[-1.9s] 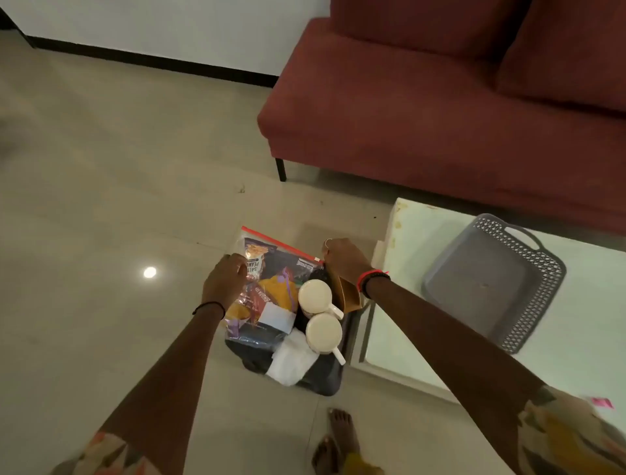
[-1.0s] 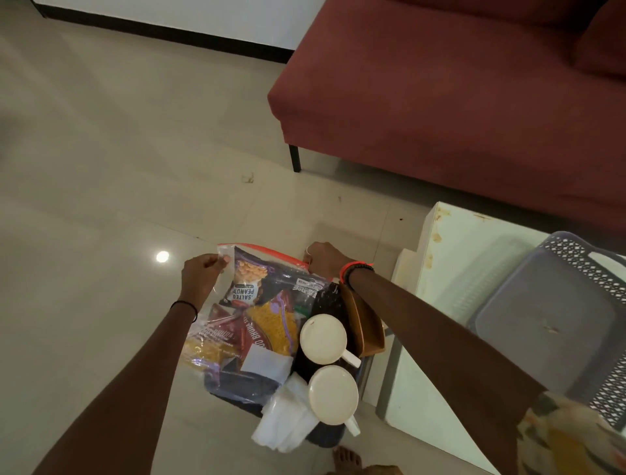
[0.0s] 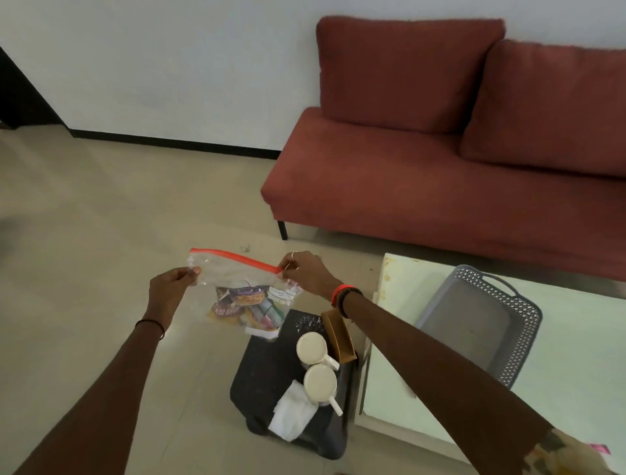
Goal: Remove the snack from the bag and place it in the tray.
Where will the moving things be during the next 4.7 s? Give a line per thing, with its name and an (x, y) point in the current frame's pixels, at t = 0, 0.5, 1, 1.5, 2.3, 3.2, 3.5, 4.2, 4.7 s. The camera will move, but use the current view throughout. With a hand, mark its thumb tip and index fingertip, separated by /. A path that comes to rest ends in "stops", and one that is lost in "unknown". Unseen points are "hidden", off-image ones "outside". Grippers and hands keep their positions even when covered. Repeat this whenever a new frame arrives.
clear zip bag with red seal: (245, 292) (346, 285) (523, 321) (598, 329) (599, 342) (591, 304) (614, 313) (623, 329) outside
black and white peanut packet: (246, 295) (341, 281) hidden hidden hidden hidden hidden hidden hidden
green and yellow snack packet: (264, 313) (373, 319) (503, 353) (581, 351) (570, 356) (542, 308) (559, 309) (574, 316) hidden
left hand: (202, 267)/(200, 271) (298, 228)/(297, 236) (472, 260)/(475, 246) (579, 300)/(581, 296) (573, 294)/(574, 294) (570, 241)/(575, 241) (577, 245)/(585, 244) (587, 244)/(580, 238) (593, 283)/(559, 283)
right hand: (285, 274)/(284, 272) (377, 252)/(379, 250) (530, 274)/(538, 272) (610, 295)/(612, 297) (620, 317)/(613, 309) outside outside outside/(624, 293) outside/(621, 295)

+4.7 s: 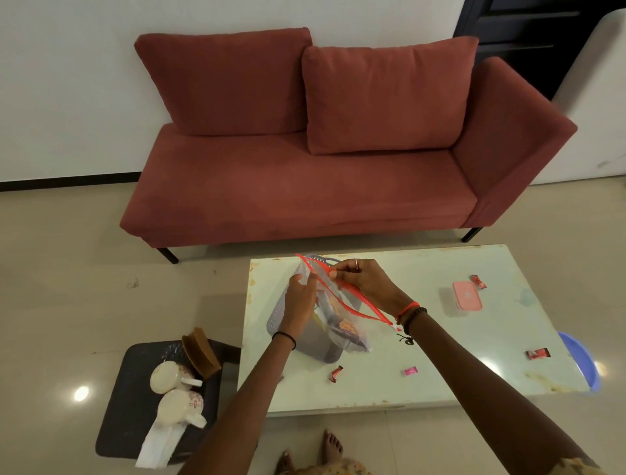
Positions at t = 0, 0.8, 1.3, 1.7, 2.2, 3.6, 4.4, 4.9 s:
clear zip bag with red seal: (337, 309) (317, 313) (315, 327) (319, 326) (295, 304) (256, 255) (260, 264) (268, 287)
black and white peanut packet: hidden hidden hidden hidden (291, 283) (316, 264) stops
green and yellow snack packet: hidden hidden (303, 304) (307, 300) hidden (252, 248) (254, 253) (262, 259)
red and white snack packet: hidden hidden hidden hidden hidden (258, 268) (261, 274) (259, 291)
left hand: (313, 271)/(307, 273) (296, 285)/(298, 286) (294, 291)/(296, 289) (296, 289)/(295, 285) (267, 265)/(274, 275) (236, 231)/(240, 231) (239, 239)/(241, 240) (255, 252)/(257, 250)
right hand: (331, 273)/(328, 276) (332, 289)/(330, 293) (312, 320)/(312, 325) (308, 315)/(313, 310) (298, 278)/(296, 272) (322, 257)/(321, 253) (293, 230)/(290, 231) (262, 276)/(265, 280)

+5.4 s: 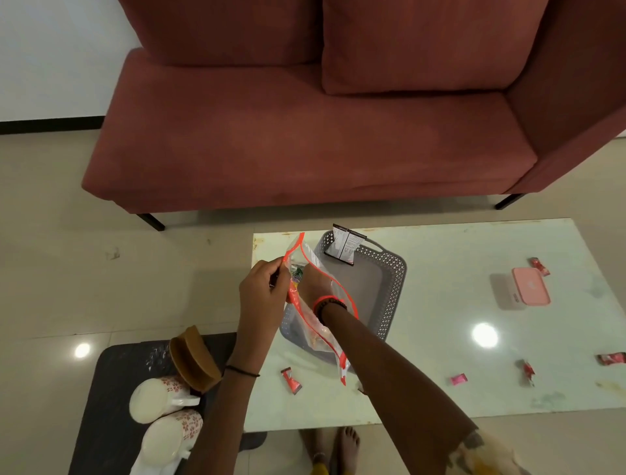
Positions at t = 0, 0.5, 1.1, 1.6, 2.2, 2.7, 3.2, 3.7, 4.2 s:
clear zip bag with red seal: (315, 309) (284, 287) (278, 256) (283, 247) (283, 243) (285, 249) (301, 280) (347, 318) (345, 316)
green and yellow snack packet: (296, 277) (282, 272) (369, 227) (370, 259) (373, 257) (380, 257) stops
red and white snack packet: hidden hidden (275, 248) (285, 239) (286, 231) (288, 237) hidden hidden hidden
red and white snack packet: (280, 308) (283, 311) (274, 280) (281, 268) (285, 260) (286, 266) (302, 298) (338, 340) hidden
left hand: (285, 264)/(283, 256) (251, 238)/(255, 243) (246, 211)/(252, 225) (255, 201)/(262, 208) (252, 200)/(256, 202) (255, 206)/(258, 208) (271, 232)/(273, 233) (321, 266)/(317, 257) (314, 266)/(312, 263)
right hand: (303, 278)/(303, 278) (294, 259)/(297, 253) (375, 225)/(382, 216) (377, 251)/(375, 247) (384, 246)/(383, 242) (385, 219)/(384, 221) (305, 262)/(292, 268) unknown

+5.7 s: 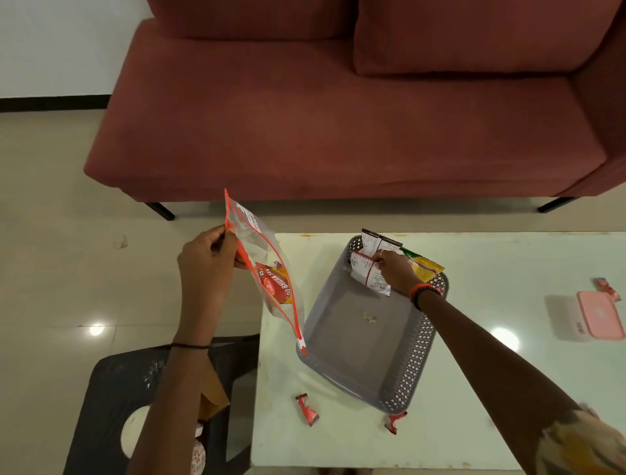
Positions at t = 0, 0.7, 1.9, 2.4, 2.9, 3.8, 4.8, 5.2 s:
clear zip bag with red seal: (268, 271) (264, 272) (346, 355) (398, 393) (378, 381) (300, 330) (285, 313) (285, 314)
red and white snack packet: (276, 283) (270, 284) (339, 355) (340, 318) (335, 322) (427, 243) (408, 289) (407, 294)
left hand: (231, 224)/(237, 227) (231, 228)/(232, 227) (306, 299)/(302, 282) (350, 343)/(339, 312) (339, 332)/(325, 307) (260, 263)/(268, 267) (250, 256)/(248, 251) (251, 260)/(248, 253)
right hand: (381, 265)/(373, 263) (379, 255)/(382, 246) (312, 314)/(319, 313) (337, 339)/(342, 337) (344, 327)/(342, 322) (475, 255)/(468, 237) (423, 282)/(424, 277) (428, 282)/(428, 284)

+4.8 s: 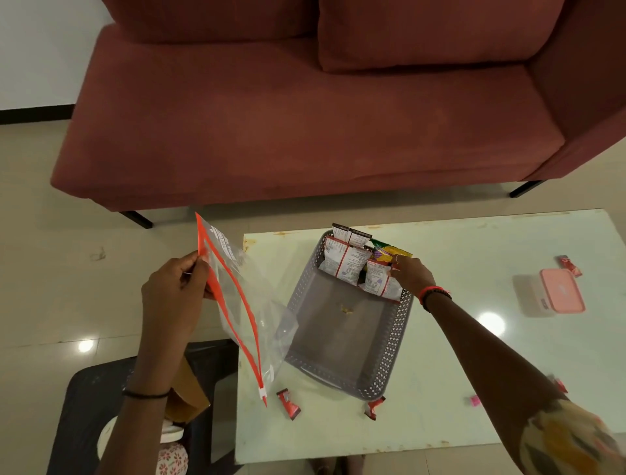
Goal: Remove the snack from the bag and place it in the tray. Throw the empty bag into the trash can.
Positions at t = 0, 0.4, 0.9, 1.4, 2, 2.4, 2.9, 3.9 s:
clear zip bag with red seal: (246, 309) (246, 310) (248, 316) (251, 317) (283, 344) (335, 425) outside outside
left hand: (205, 256)/(207, 251) (207, 259)/(207, 253) (208, 266)/(208, 258) (216, 260)/(224, 254) (251, 297)/(251, 295) (278, 349)/(293, 372) (349, 463)/(369, 474) (600, 445)/(596, 444)
right hand: (393, 271)/(395, 266) (398, 271)/(399, 273) (407, 264)/(402, 270) (367, 266)/(371, 259) (314, 328)/(307, 295) (341, 399)/(332, 372) outside/(385, 463) outside

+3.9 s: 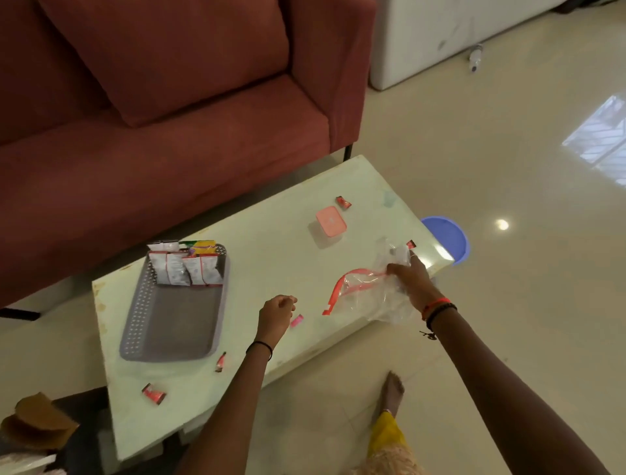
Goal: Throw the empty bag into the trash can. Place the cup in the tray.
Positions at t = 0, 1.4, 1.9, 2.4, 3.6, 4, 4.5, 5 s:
clear zip bag with red seal: (377, 289) (436, 242) (449, 228) (449, 228) hidden hidden hidden hidden
left hand: (290, 302)/(297, 304) (399, 188)/(401, 187) (389, 191)/(389, 189) (340, 220)/(333, 214) (76, 461)/(70, 451) outside outside outside
right hand: (387, 268)/(389, 255) (440, 255)/(440, 254) (457, 224)/(456, 222) (399, 215)/(397, 205) (135, 389)/(139, 377) (53, 424)/(55, 409) outside outside

